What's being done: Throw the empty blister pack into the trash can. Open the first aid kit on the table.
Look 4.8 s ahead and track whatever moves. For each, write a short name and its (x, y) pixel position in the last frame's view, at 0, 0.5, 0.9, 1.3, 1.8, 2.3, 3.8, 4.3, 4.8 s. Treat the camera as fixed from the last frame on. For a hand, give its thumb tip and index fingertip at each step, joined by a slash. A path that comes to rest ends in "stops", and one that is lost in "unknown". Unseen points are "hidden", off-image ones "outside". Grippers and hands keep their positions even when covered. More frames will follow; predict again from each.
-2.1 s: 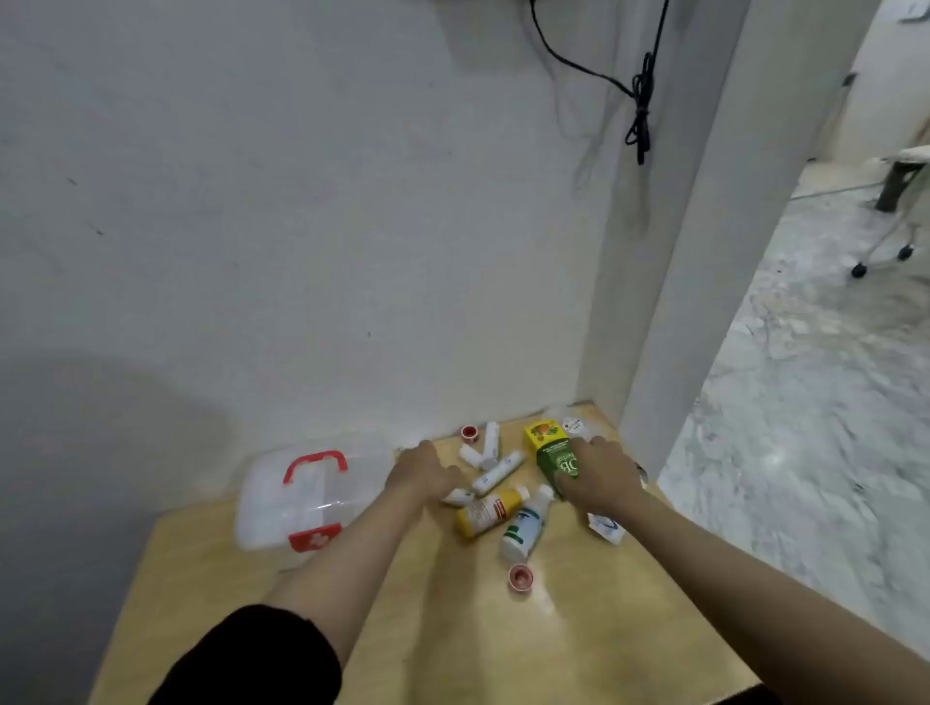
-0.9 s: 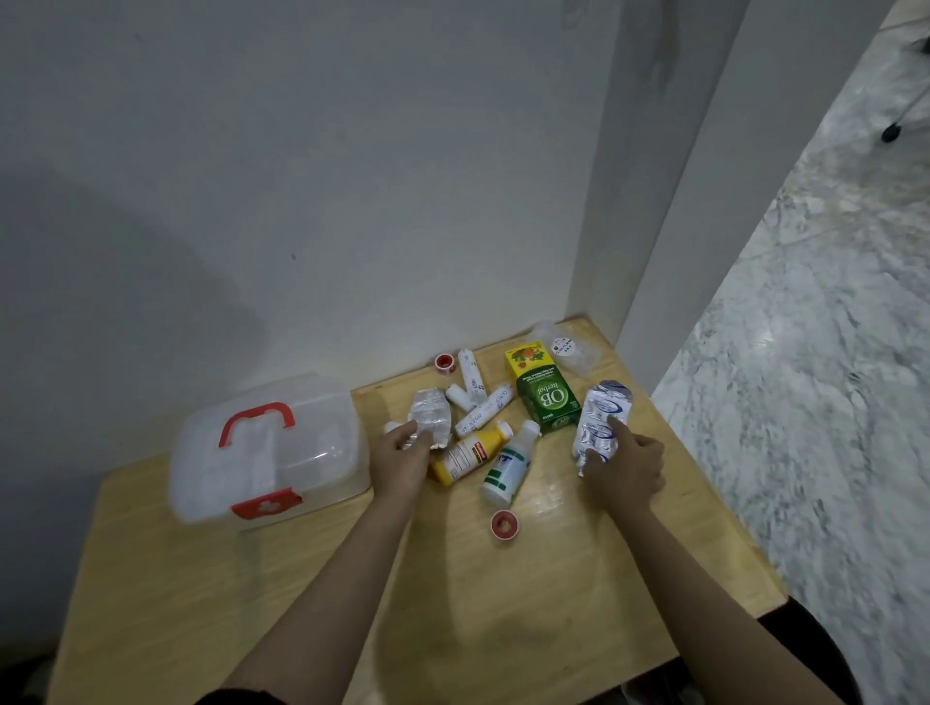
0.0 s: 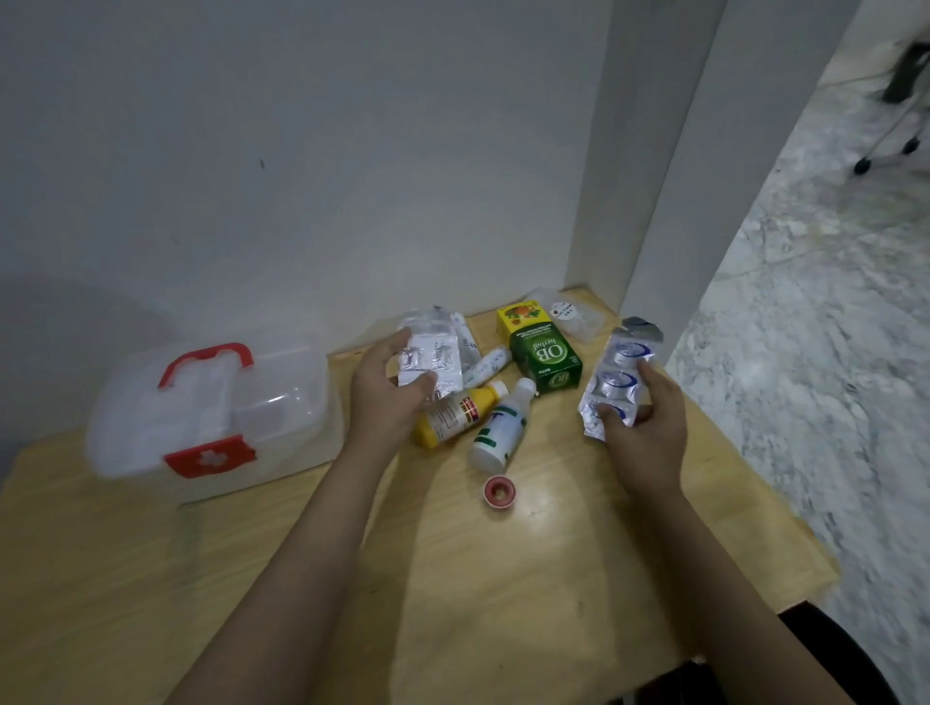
silver blister pack: (430, 356) (588, 436) (873, 603) (834, 696) (778, 700) outside hidden hidden hidden
blue-printed foil blister pack: (619, 378) (731, 441) outside outside outside outside hidden hidden hidden
plastic first aid kit with red handle: (215, 413) (215, 413) (215, 413) (215, 413) (215, 413) (215, 413) (215, 413) (249, 416) (241, 424)
left hand: (430, 380)/(411, 333) (591, 465)/(561, 400) (867, 636)/(836, 543) outside/(826, 643) outside/(741, 649) outside/(765, 639) (246, 478)/(187, 433) (223, 467)/(165, 433) (186, 458)/(67, 430)
right hand: (601, 407)/(633, 364) (692, 454)/(746, 405) (903, 613)/outside outside outside outside (317, 442)/(306, 396) (293, 432)/(278, 383) (294, 433)/(288, 377)

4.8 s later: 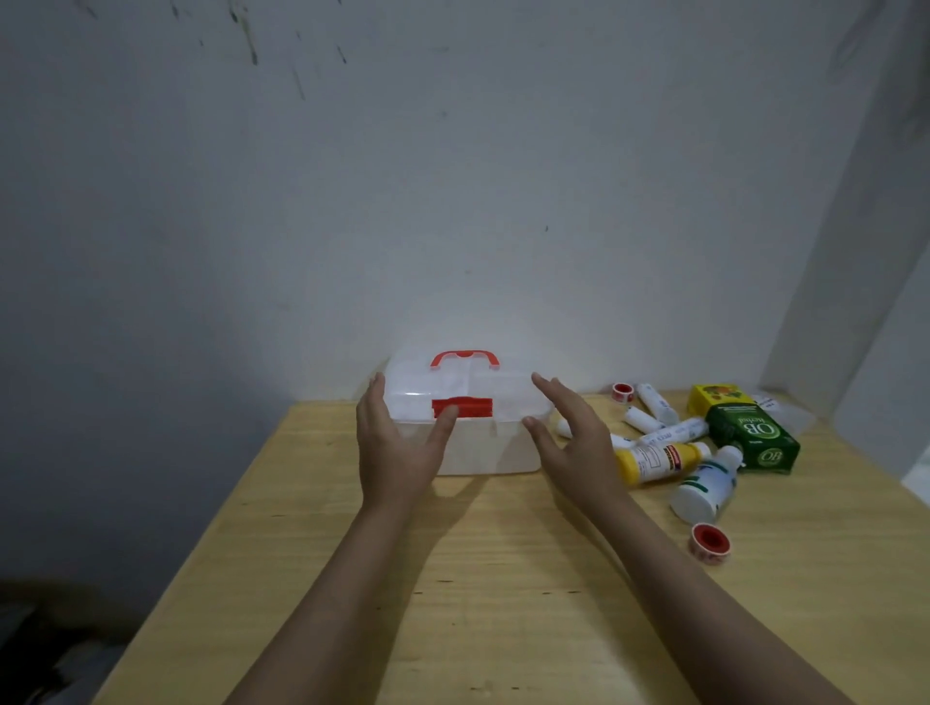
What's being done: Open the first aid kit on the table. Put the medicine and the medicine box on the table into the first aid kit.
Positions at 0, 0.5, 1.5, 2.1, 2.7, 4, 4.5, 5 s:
plastic first aid kit with red handle: (462, 416) (469, 437) stops
green and yellow medicine box: (744, 427) (744, 427) (744, 427) (744, 427) (744, 427) (611, 338) (520, 411) (497, 422)
left hand: (454, 407)/(380, 369) (486, 462)/(370, 397) (464, 445)/(386, 410) (465, 446)/(385, 411) (463, 453)/(383, 417) (454, 446)/(385, 418) stops
right hand: (525, 420)/(535, 372) (544, 432)/(554, 399) (539, 351)/(564, 301) (506, 360)/(555, 310) (528, 384)/(552, 339) (639, 356)/(637, 328) (536, 397)/(525, 384) (497, 435)/(495, 411)

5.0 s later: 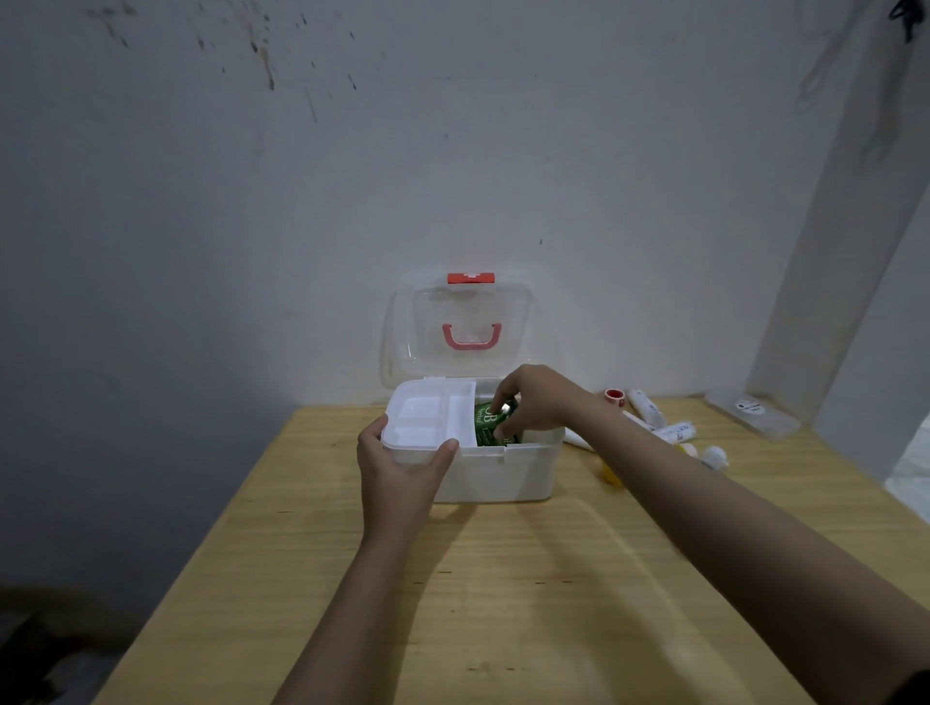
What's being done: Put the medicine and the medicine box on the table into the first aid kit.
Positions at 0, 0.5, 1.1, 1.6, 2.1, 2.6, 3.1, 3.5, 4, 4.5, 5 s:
yellow bottle with white cap: (610, 474) (610, 474) (610, 474) (610, 474) (640, 461) (631, 391) (540, 393) (531, 427) stops
right hand: (494, 435)/(492, 412) (493, 444)/(487, 427) (491, 440)/(490, 423) (636, 421)/(632, 398) (650, 474)/(632, 440) (628, 395)/(632, 376) (527, 391)/(545, 345) (516, 421)/(513, 391) (525, 417)/(526, 398) (730, 416)/(734, 398) (742, 430)/(754, 422)

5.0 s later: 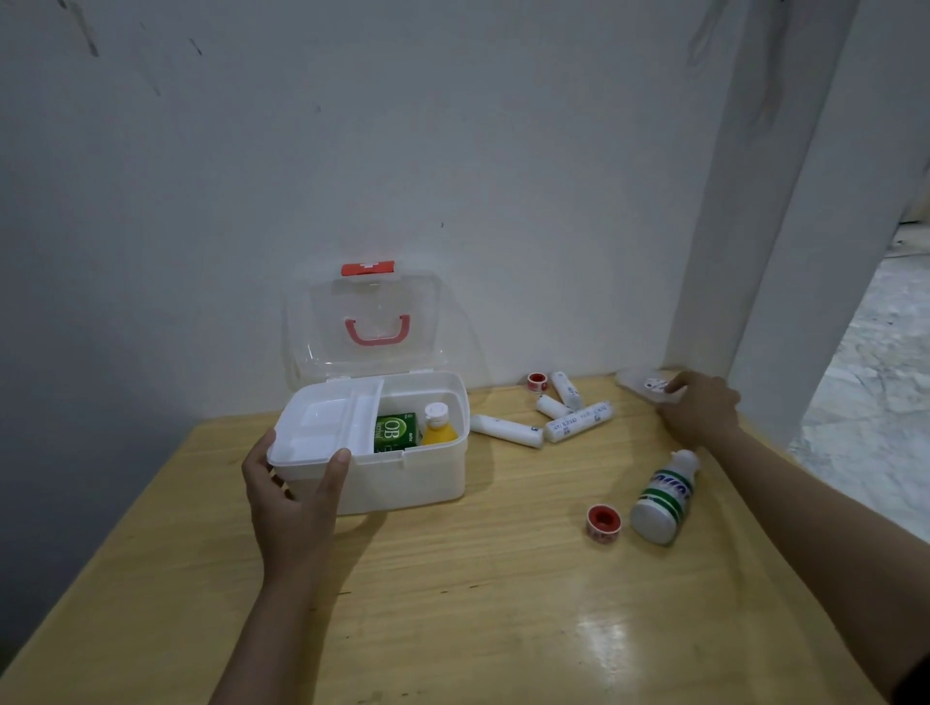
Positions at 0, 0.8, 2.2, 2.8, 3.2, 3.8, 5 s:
small clear plastic case: (650, 385) (390, 367) (378, 415) (376, 413) (379, 415) (382, 414) (391, 423)
white bottle with green label: (664, 499) (664, 499) (664, 499) hidden hidden hidden (629, 450)
right hand: (659, 404)/(670, 395) (480, 345)/(481, 336) (435, 403)/(427, 397) (407, 415)/(405, 406) (407, 418)/(402, 410) (409, 403)/(400, 392) (621, 427)/(648, 384)

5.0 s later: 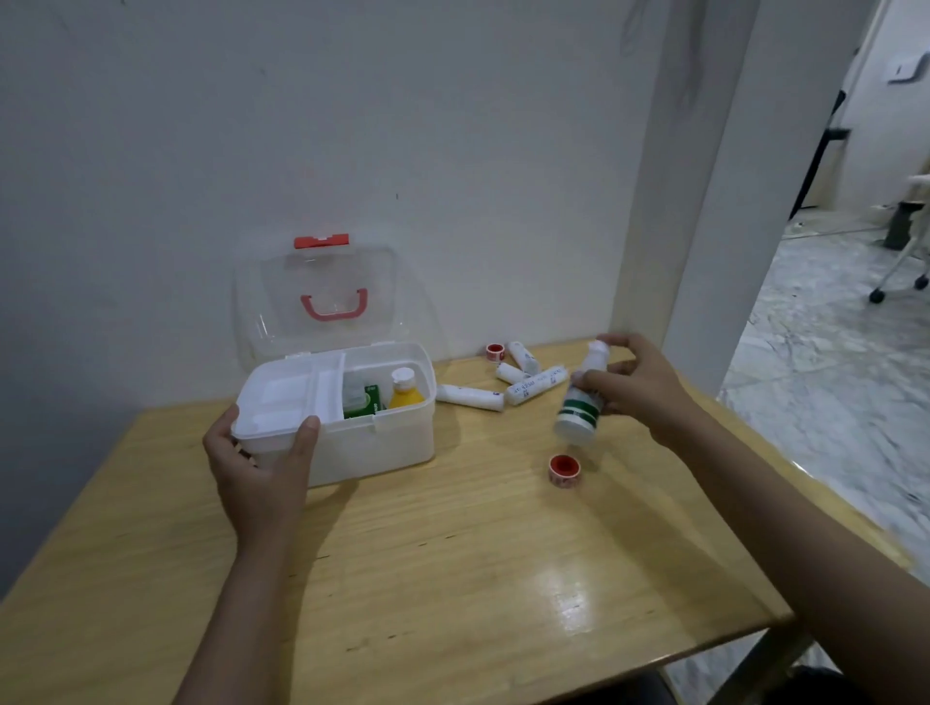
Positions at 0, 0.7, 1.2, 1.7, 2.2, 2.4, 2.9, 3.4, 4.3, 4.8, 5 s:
white bottle with green label: (583, 395) (364, 372) (361, 396) stops
long gauze roll with blue print: (536, 384) (536, 384) (536, 384) (529, 387) (473, 371) (459, 385) (464, 386) (443, 303) (387, 367) stops
long white gauze roll: (471, 397) (471, 397) (471, 397) (471, 397) (471, 397) (471, 397) (464, 401) (447, 321) (404, 357) (402, 361) (398, 362)
right hand: (575, 378)/(596, 340) (351, 385)/(360, 328) (358, 387)/(367, 376) (546, 391)/(529, 379) (480, 376)/(481, 372) (465, 399)/(469, 399) (477, 414)/(472, 400) (472, 334)/(460, 312) (418, 344)/(398, 353) (405, 366)/(383, 352) (396, 363)/(383, 348)

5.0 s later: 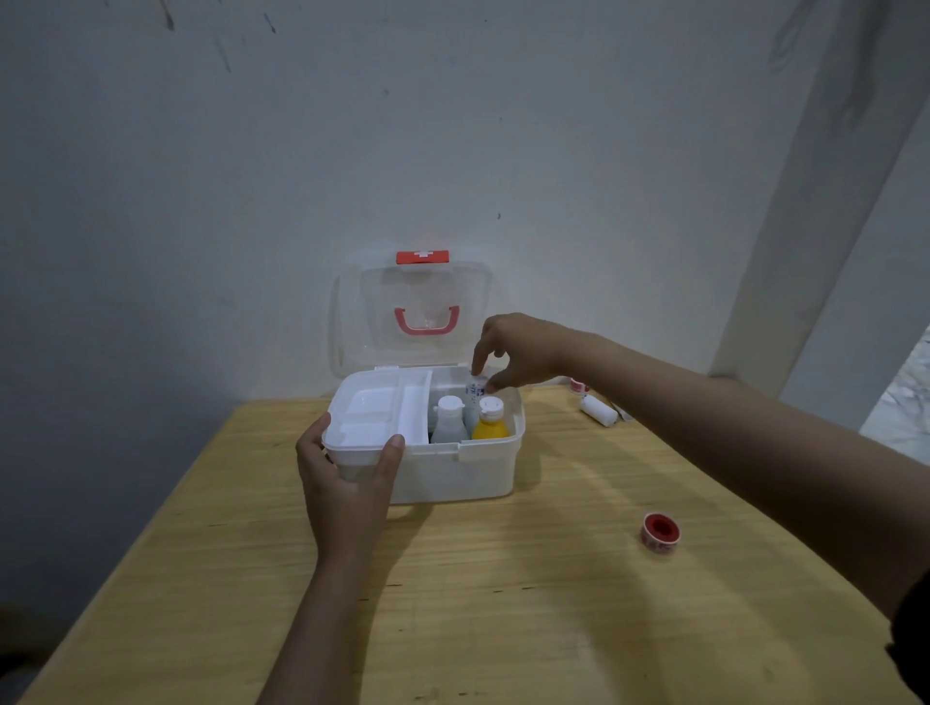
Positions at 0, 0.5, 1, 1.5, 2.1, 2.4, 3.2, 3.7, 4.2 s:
long gauze roll with blue print: (475, 394) (483, 390) (498, 386) stops
medium white gauze roll: (620, 395) (620, 395) (620, 395) (615, 386) (564, 317) (444, 356) (411, 405) stops
short white gauze roll: (599, 410) (599, 410) (599, 410) (599, 410) (599, 410) (597, 408) (592, 405) (502, 347) (355, 430)
right hand: (483, 389)/(471, 371) (488, 385)/(483, 373) (558, 354)/(557, 353) (619, 406)/(622, 421) (587, 333)/(582, 328) (447, 352)/(448, 340) (593, 406)/(591, 397) (508, 355)/(518, 351) (377, 428)/(375, 415)

